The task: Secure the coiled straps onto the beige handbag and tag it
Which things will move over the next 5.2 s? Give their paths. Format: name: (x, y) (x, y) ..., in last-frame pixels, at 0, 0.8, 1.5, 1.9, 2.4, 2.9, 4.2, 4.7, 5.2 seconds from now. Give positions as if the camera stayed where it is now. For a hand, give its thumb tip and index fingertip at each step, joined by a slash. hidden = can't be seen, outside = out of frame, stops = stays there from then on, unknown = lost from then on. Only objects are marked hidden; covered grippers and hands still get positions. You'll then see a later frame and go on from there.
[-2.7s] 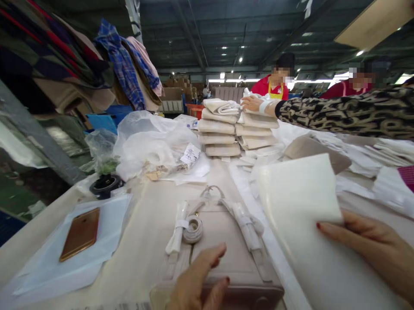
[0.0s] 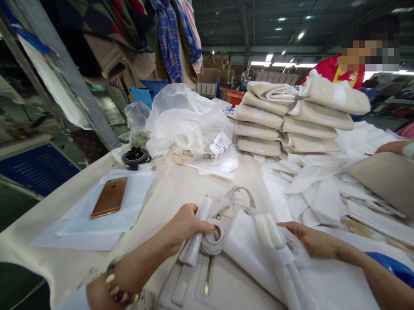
beige handbag with coiled straps: (223, 276) (229, 275) (232, 279) (234, 280) (234, 264) (236, 265) (241, 298) (244, 298) outside
white protective sheet: (265, 258) (252, 253) (252, 253) (251, 253) (240, 232) (237, 229) (238, 259) (240, 266) (240, 260)
left hand: (218, 228)/(210, 220) (225, 242)/(227, 239) (228, 239)/(230, 241) (229, 238)/(228, 242) (206, 217)/(203, 225) (208, 221)/(206, 223) (199, 274)/(206, 265) (198, 278)/(205, 269) (198, 268)/(206, 259)
right hand: (285, 259)/(269, 249) (268, 245)/(262, 235) (258, 239)/(252, 233) (256, 239)/(248, 232) (275, 233)/(262, 220) (273, 254)/(265, 236) (293, 305)/(287, 308) outside outside/(282, 298)

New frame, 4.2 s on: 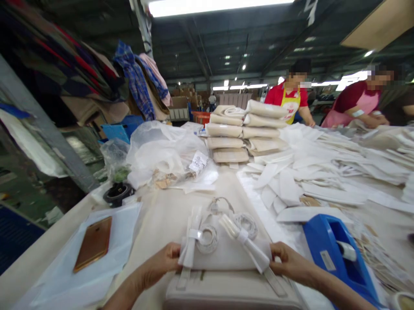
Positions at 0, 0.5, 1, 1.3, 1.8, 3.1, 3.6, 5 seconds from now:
beige handbag with coiled straps: (226, 276) (227, 272) (228, 284) (229, 300) (231, 305) (228, 304) (227, 297) (233, 285)
white protective sheet: (224, 251) (226, 256) (225, 251) (225, 263) (227, 266) (224, 256) (221, 249) (210, 235)
left hand: (194, 272)/(200, 267) (193, 275)/(199, 270) (192, 268)/(199, 261) (192, 284)/(194, 295) (191, 295)/(198, 283) (187, 307)/outside (186, 284)/(183, 283) (219, 264)/(227, 248)
right hand: (268, 272)/(266, 277) (270, 278)/(266, 277) (273, 276)/(259, 268) (275, 280)/(269, 289) unknown

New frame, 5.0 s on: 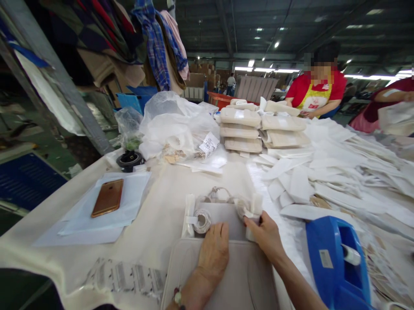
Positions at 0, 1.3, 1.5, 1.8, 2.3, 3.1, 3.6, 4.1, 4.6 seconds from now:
beige handbag with coiled straps: (228, 257) (222, 244) (219, 245) (218, 245) (219, 247) (217, 248) (219, 245) (207, 235) (211, 250)
left hand: (217, 237)/(227, 225) (250, 217)/(240, 196) (248, 217)/(242, 197) (244, 214)/(242, 199) (246, 217)/(240, 201) (246, 223)/(242, 206) (238, 206)/(232, 193) (231, 214)/(225, 196) (193, 220)/(189, 215)
right hand: (244, 218)/(248, 216) (238, 193)/(241, 199) (235, 193)/(240, 200) (234, 197)/(238, 201) (239, 190)/(241, 199) (241, 188)/(243, 197) (249, 182)/(247, 181) (217, 176)/(212, 178) (180, 202)/(187, 193)

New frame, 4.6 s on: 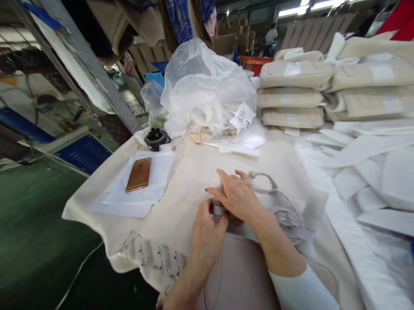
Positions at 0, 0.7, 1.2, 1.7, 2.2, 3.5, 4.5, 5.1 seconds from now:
beige handbag with coiled straps: (246, 254) (247, 258) (251, 256) (261, 265) (259, 259) (249, 245) (250, 216) (251, 225)
left hand: (222, 212)/(217, 204) (228, 208)/(224, 214) (221, 208)/(219, 217) (221, 208)/(220, 213) (262, 203)/(265, 196) (255, 198)/(258, 200) (259, 206)/(261, 201) (255, 201)/(259, 201)
right hand: (206, 189)/(214, 177) (220, 182)/(218, 171) (214, 176)/(221, 161) (239, 253)/(240, 229) (244, 263)/(243, 236) unknown

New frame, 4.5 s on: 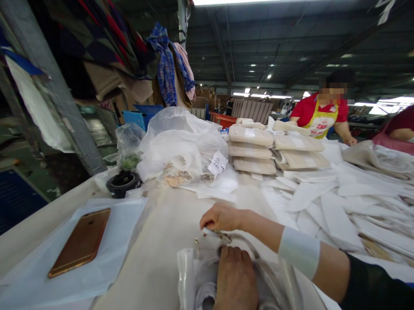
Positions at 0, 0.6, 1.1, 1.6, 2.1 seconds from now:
beige handbag with coiled straps: (236, 288) (238, 305) outside outside outside
right hand: (210, 228)/(201, 231) (225, 249)/(222, 244) unknown

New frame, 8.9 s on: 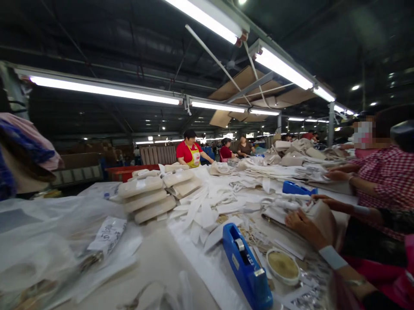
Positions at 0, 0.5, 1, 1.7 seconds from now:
beige handbag with coiled straps: (158, 300) outside outside outside
right hand: (288, 232)/(288, 250) outside outside outside

